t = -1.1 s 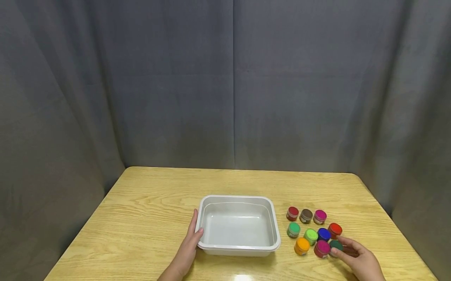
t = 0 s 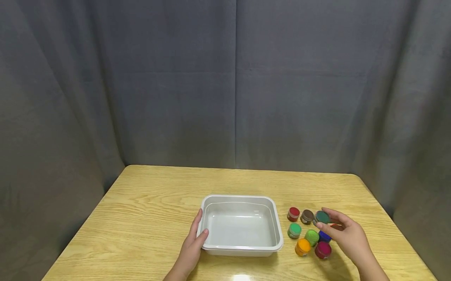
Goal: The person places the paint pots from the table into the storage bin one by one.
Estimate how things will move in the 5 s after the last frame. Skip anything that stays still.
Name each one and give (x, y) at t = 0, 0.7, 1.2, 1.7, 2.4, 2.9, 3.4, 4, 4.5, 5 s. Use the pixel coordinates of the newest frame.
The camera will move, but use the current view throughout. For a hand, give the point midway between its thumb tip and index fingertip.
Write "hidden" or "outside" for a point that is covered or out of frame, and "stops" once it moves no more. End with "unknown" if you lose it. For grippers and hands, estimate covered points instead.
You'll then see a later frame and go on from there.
dark green paint pot: (321, 219) (246, 203) (225, 204) (219, 216) stops
right hand: (313, 210) (244, 197) (223, 199) (217, 210) (217, 211) (229, 202) (249, 197) (285, 200) (304, 209) (316, 223)

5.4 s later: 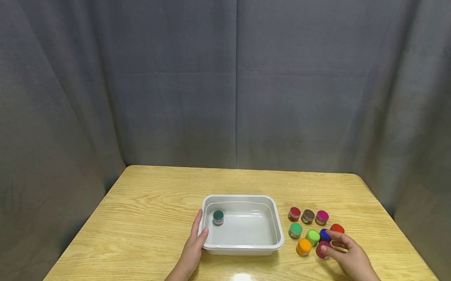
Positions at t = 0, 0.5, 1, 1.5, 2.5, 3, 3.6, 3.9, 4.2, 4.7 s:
magenta paint pot: (323, 249) (324, 249) (325, 248) (320, 231) (264, 203) (242, 207) (234, 207) (233, 210) stops
right hand: (317, 232) (314, 237) (314, 236) (311, 221) (259, 196) (238, 201) (232, 203) (231, 205) stops

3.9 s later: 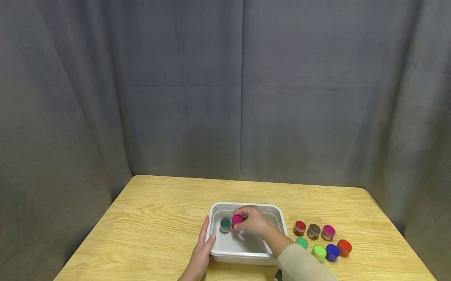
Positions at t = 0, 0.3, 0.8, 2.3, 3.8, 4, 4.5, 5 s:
bright red paint pot: (344, 247) (344, 247) (344, 247) (344, 247) (345, 247) (344, 245) (345, 232) (333, 221)
right hand: (235, 217) (234, 220) (234, 220) (319, 215) (334, 236) (335, 234) (337, 222) (326, 213)

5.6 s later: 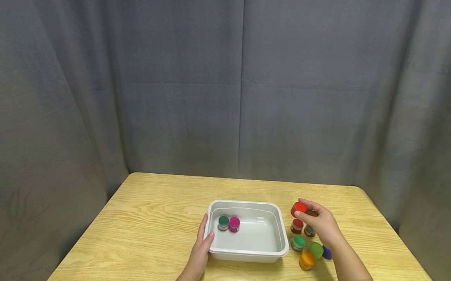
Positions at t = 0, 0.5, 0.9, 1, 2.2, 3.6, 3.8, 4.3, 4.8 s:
bright red paint pot: (299, 210) (275, 208) (258, 207) (256, 207) (245, 222) stops
right hand: (294, 202) (270, 201) (255, 202) (253, 203) (242, 218) (256, 204) (265, 203) (287, 206) (311, 216)

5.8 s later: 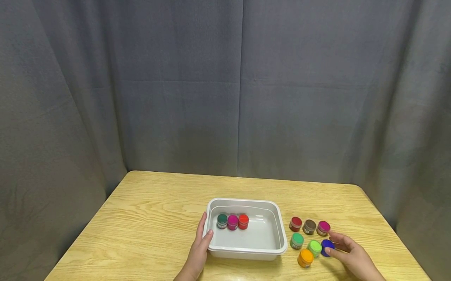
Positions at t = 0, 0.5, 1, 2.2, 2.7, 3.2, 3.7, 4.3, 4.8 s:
blue paint pot: (327, 247) (327, 247) (327, 247) (308, 224) (285, 215) (265, 211) (258, 211) (254, 219) (253, 221)
right hand: (320, 233) (319, 237) (318, 236) (302, 216) (280, 209) (262, 205) (255, 207) (251, 214) (252, 216)

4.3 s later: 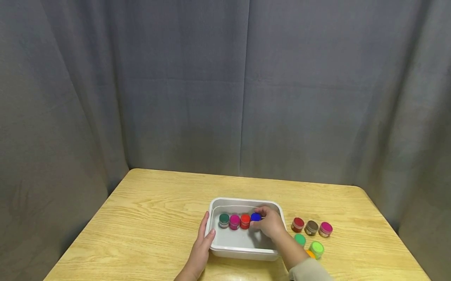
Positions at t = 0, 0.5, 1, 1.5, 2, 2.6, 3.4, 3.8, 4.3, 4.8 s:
right hand: (252, 214) (253, 216) (252, 215) (254, 210) (269, 204) (293, 213) (310, 231) (311, 235) stops

